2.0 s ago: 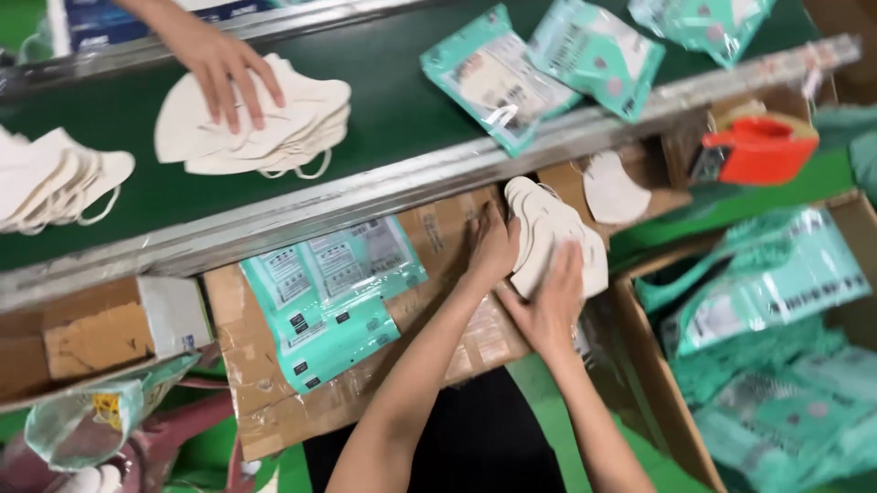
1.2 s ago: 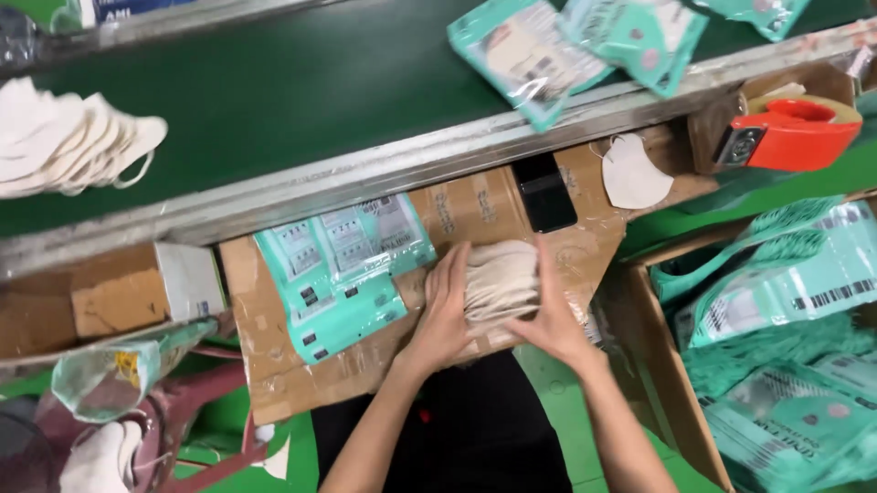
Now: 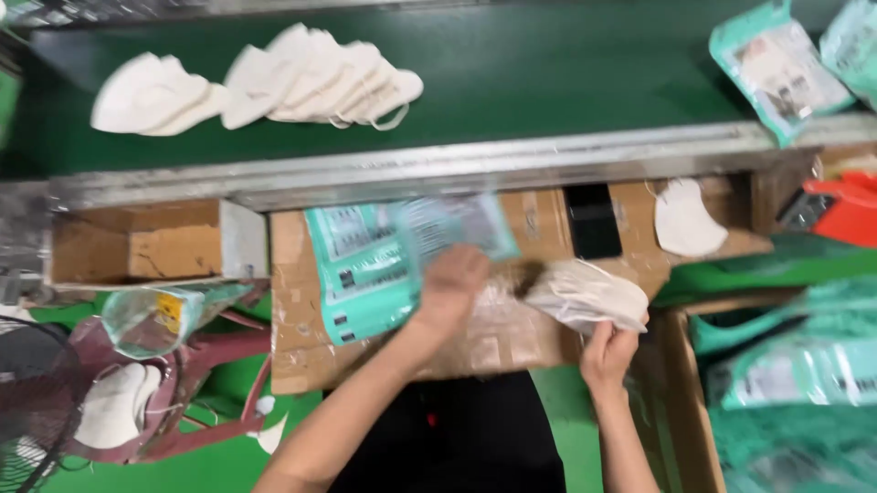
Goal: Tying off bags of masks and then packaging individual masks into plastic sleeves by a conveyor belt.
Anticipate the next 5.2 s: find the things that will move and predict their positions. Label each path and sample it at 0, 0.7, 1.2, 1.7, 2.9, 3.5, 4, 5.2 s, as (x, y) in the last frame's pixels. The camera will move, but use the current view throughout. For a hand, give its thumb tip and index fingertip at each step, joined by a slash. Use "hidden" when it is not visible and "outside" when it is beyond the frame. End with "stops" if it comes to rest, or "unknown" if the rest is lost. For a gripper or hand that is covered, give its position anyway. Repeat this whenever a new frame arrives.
stack of white masks: (589, 297) (524, 309) (529, 297) (505, 295) (430, 340) (492, 344) hidden hidden
stack of white masks: (322, 79) (322, 79) (322, 79) (322, 79) (322, 79) (322, 79) (332, 51) (526, 303)
teal plastic mask pouch: (455, 236) (475, 238) (525, 210) (457, 233) (443, 330) (497, 332) (628, 89) (768, 59)
left hand: (473, 279)/(477, 266) (487, 295)/(498, 276) (516, 270)/(520, 256) (480, 293)/(461, 267) (372, 334)/(371, 316) (448, 302)/(446, 290) (415, 127)/(348, 26) (515, 319)/(487, 239)
right hand: (600, 304)/(596, 288) (535, 289)/(535, 272) (534, 287)/(544, 275) (511, 277)/(538, 248) (511, 313)/(519, 290) (540, 285)/(543, 289) (618, 142)/(657, 109) (505, 321)/(549, 250)

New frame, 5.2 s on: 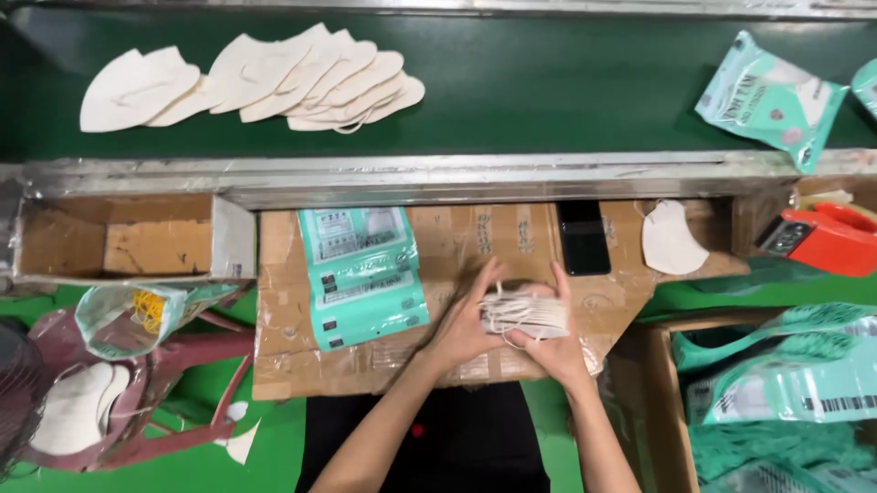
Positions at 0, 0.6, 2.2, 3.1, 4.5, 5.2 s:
stack of white masks: (525, 314) (460, 249) (453, 280) (463, 354) hidden (462, 248)
teal plastic mask pouch: (356, 244) (352, 235) (449, 285) (455, 355) (441, 351) (455, 248)
left hand: (516, 330)/(489, 250) (358, 255)/(363, 244) unknown
right hand: (506, 331)/(550, 262) (478, 247)/(469, 235) (484, 308)/(496, 288) (511, 307)/(510, 301) (454, 347)/(456, 339) (539, 237)/(535, 241)

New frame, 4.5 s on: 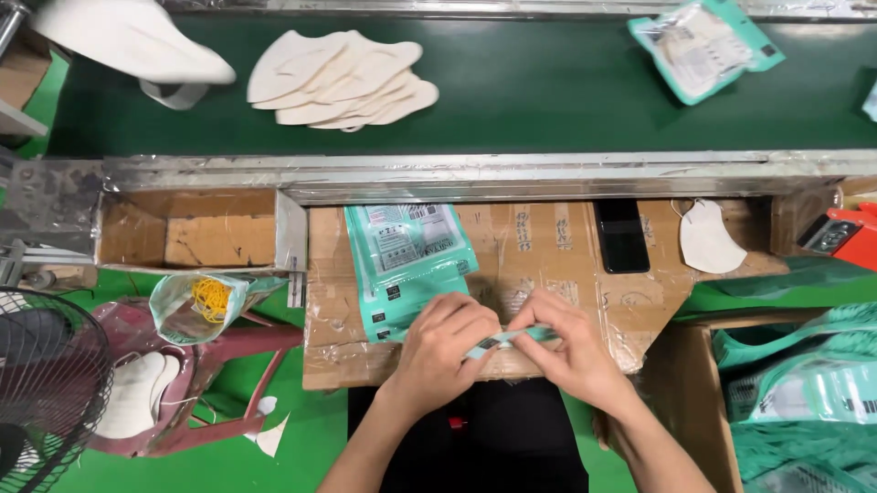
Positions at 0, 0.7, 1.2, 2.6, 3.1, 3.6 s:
stack of white masks: (343, 82) (343, 82) (494, 151) (540, 279) (445, 298) (478, 321)
teal plastic mask pouch: (510, 340) (505, 249) (859, 73) stops
teal plastic mask pouch: (408, 246) (408, 246) (408, 246) (400, 245) (398, 245) (456, 245)
left hand: (493, 342)/(491, 332) (437, 209)/(427, 183) (487, 165)/(504, 133) (433, 280)/(431, 268) (427, 278)/(431, 268) (444, 296)/(423, 279)
right hand: (515, 339)/(517, 331) (590, 239)/(586, 244) (603, 248)/(644, 197) (573, 275)/(563, 264) (478, 271)/(470, 264) (503, 282)/(510, 264)

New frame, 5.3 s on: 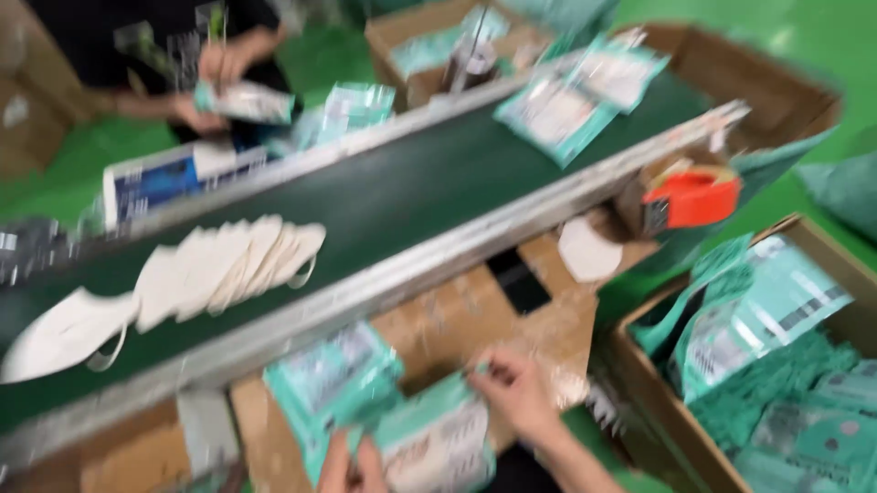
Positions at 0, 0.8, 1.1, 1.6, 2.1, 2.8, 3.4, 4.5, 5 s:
stack of white masks: (230, 267) (230, 267) (230, 267) (205, 268) (447, 351) (449, 384) (459, 362) (355, 395) (358, 441)
teal plastic mask pouch: (428, 441) (427, 423) (423, 425) (469, 215) (422, 179) stops
teal plastic mask pouch: (333, 377) (333, 377) (333, 377) (333, 377) (333, 377) (333, 377) (333, 377) (311, 379) (346, 369)
right hand: (471, 382)/(473, 380) (446, 412)/(445, 399) (433, 413)/(433, 405) (491, 227)/(490, 214) (472, 349)/(462, 304) (473, 398)/(491, 316) (500, 356)/(492, 343) (404, 346)/(399, 339) (402, 387)/(405, 370)

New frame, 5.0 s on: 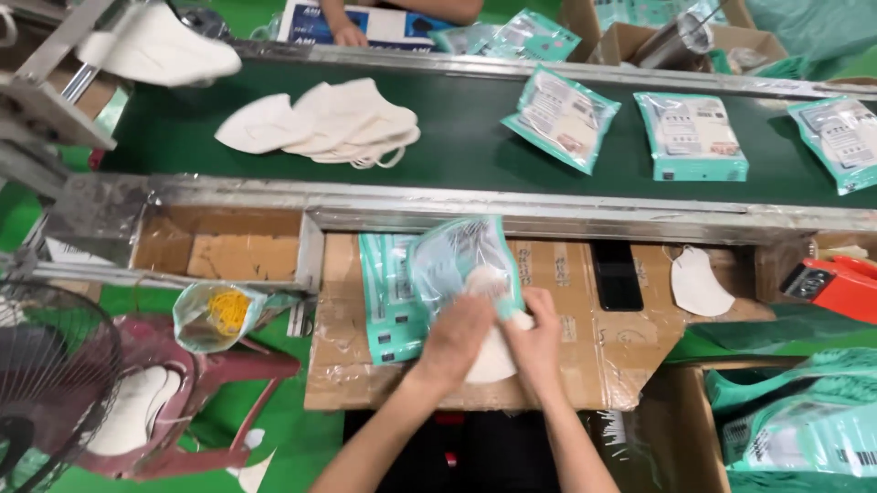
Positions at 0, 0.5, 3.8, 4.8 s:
stack of white masks: (491, 329) (493, 317) hidden (402, 351)
teal plastic mask pouch: (463, 271) (437, 269) hidden (392, 339)
thin metal blade tool: hidden hidden outside (773, 226)
left hand: (476, 321)/(483, 310) (470, 322)/(454, 307) (545, 226)/(549, 224) (339, 327)/(339, 319)
right hand: (502, 312)/(511, 300) (511, 329)/(515, 310) outside (807, 230)/(805, 220)

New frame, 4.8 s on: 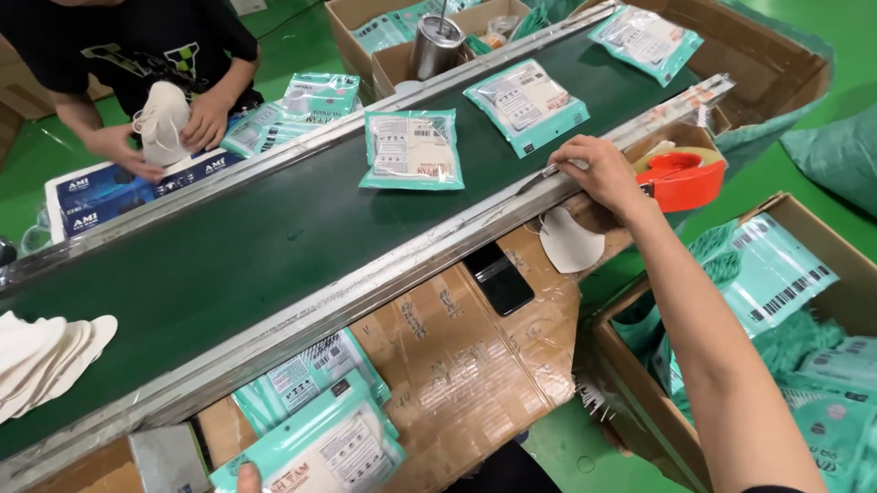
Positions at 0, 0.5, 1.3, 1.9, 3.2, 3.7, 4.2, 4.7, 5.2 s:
stack of white masks: (326, 455) (363, 448) (401, 450) hidden hidden hidden hidden hidden hidden
stack of white masks: (48, 362) (48, 362) (48, 362) (227, 244) (476, 366) (472, 361) (444, 342) (410, 387) (419, 407)
teal plastic mask pouch: (315, 445) (356, 438) (407, 427) (436, 170) (438, 159) stops
left hand: (248, 475)/(247, 465) (303, 442)/(299, 426) (329, 438)/(330, 424) (261, 294)/(182, 251) (468, 411)/(401, 347) (455, 393)/(417, 352) (330, 417)/(327, 412) (327, 418)/(321, 408) (339, 441)/(312, 420)
right hand: (560, 168)/(554, 162) (557, 178)/(554, 172) (442, 372)/(438, 366) (443, 213)/(450, 203) (466, 399)/(485, 310) (473, 393)/(476, 338) (446, 340)/(435, 324) (374, 388)/(373, 383) (385, 398)/(387, 364)

